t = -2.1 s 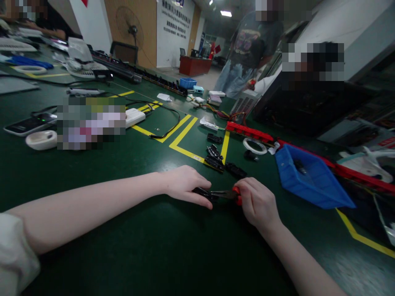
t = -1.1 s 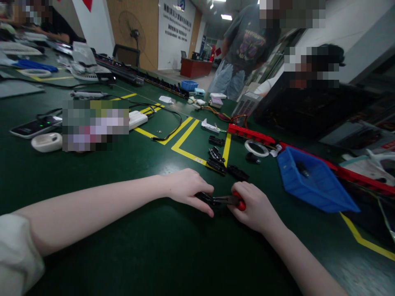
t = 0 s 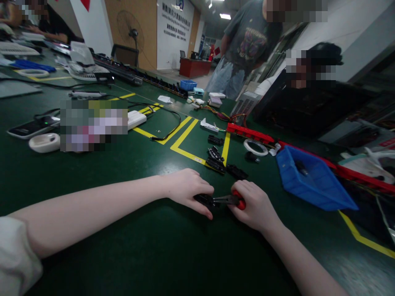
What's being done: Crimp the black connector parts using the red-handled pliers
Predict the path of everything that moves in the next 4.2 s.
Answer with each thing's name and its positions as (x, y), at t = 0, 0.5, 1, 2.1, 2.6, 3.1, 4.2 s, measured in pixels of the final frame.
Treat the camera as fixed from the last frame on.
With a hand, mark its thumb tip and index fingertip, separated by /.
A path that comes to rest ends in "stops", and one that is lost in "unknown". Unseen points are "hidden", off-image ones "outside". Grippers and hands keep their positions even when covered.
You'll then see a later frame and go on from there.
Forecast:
red-handled pliers: (234, 200) (234, 201) (234, 200) (234, 200) (234, 201) (234, 198) (236, 192)
left hand: (210, 220)/(202, 199) (209, 218)/(206, 198) (210, 220)/(203, 200) (210, 220)/(204, 200) (212, 215)/(205, 200) (209, 221)/(208, 199) (209, 216)/(211, 195)
right hand: (230, 200)/(234, 199) (230, 201)/(234, 200) (231, 201)/(235, 200) (230, 199)/(235, 199) (231, 198)/(235, 198) (231, 198)/(232, 192) (228, 194)/(229, 186)

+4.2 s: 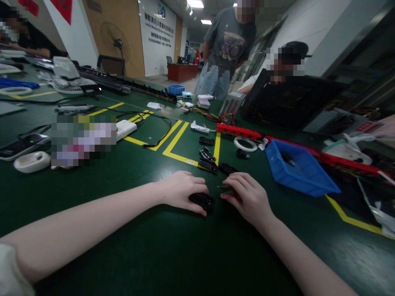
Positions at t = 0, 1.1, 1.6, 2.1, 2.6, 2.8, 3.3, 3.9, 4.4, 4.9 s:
red-handled pliers: (228, 189) (219, 198) (219, 197) (220, 198) (220, 196) (221, 195) (219, 197) (220, 198) (221, 194) (220, 194)
left hand: (205, 216)/(206, 195) (207, 217)/(200, 196) (206, 217)/(202, 194) (206, 218)/(202, 197) (207, 213)/(199, 199) (207, 215)/(199, 199) (206, 218)/(202, 198) (205, 219)/(205, 196) (207, 211)/(205, 191) (211, 210)/(207, 190)
right hand: (221, 193)/(221, 184) (221, 191)/(225, 196) (222, 189)/(226, 197) (221, 190)/(226, 198) (222, 188)/(226, 195) (224, 187)/(226, 195) (222, 189)/(226, 198) (222, 190)/(227, 199) (224, 186)/(226, 193) (222, 187)/(226, 196)

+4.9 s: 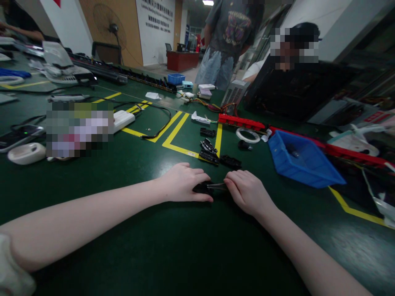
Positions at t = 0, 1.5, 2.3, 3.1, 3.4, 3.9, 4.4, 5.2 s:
red-handled pliers: (222, 186) (223, 189) (227, 187) (230, 182) stops
left hand: (212, 201)/(208, 182) (211, 204)/(213, 186) (212, 200)/(212, 184) (214, 195)/(209, 181) (213, 195)/(209, 182) (212, 192)/(211, 179) stops
right hand: (224, 178)/(228, 187) (225, 180)/(228, 190) (214, 193)/(222, 183) (227, 184)/(232, 179) (227, 185)/(234, 183) stops

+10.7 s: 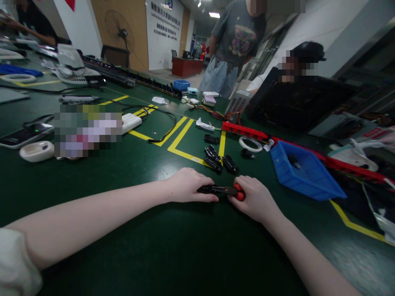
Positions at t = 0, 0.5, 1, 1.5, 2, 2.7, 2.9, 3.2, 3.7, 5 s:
left hand: (218, 200)/(211, 188) (218, 199)/(209, 188) (217, 200)/(212, 187) (218, 201)/(214, 188) (218, 201)/(210, 191) (218, 202)/(210, 194) (218, 205)/(211, 194) (217, 205)/(213, 193) (217, 201)/(214, 192) (218, 199)/(223, 177)
right hand: (230, 194)/(237, 193) (230, 192)/(238, 191) (234, 187)/(237, 188) (232, 185)/(237, 187) (232, 184)/(237, 187) (233, 185)/(236, 185) (232, 185)/(234, 185) (232, 188)/(235, 189) (232, 188)/(235, 189) (237, 191)/(239, 192)

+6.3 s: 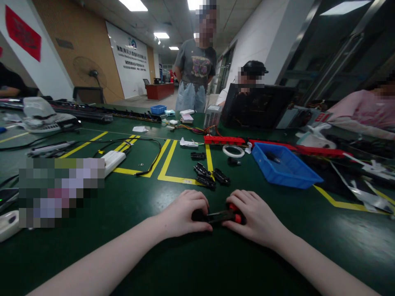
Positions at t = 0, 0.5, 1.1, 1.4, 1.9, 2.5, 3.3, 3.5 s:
red-handled pliers: (230, 215) (239, 211) (244, 213) (246, 218) (247, 223) (253, 225) (249, 237) (248, 237)
black plastic connector part: (199, 216) (201, 208) (197, 209) (195, 209) (195, 209) (201, 218) (202, 223) (203, 224)
left hand: (212, 230)/(205, 217) (208, 215)/(210, 206) (207, 213)/(208, 212) (205, 212)/(208, 214) (206, 215)/(209, 215) (211, 233)/(210, 220) (210, 240)/(215, 222) (211, 243)/(219, 218)
right hand: (224, 219)/(226, 206) (244, 219)/(239, 197) (249, 226)/(253, 203) (253, 230)/(257, 212) (256, 238)/(254, 212) (262, 238)/(259, 212) (259, 246)/(255, 220) (257, 246)/(255, 222)

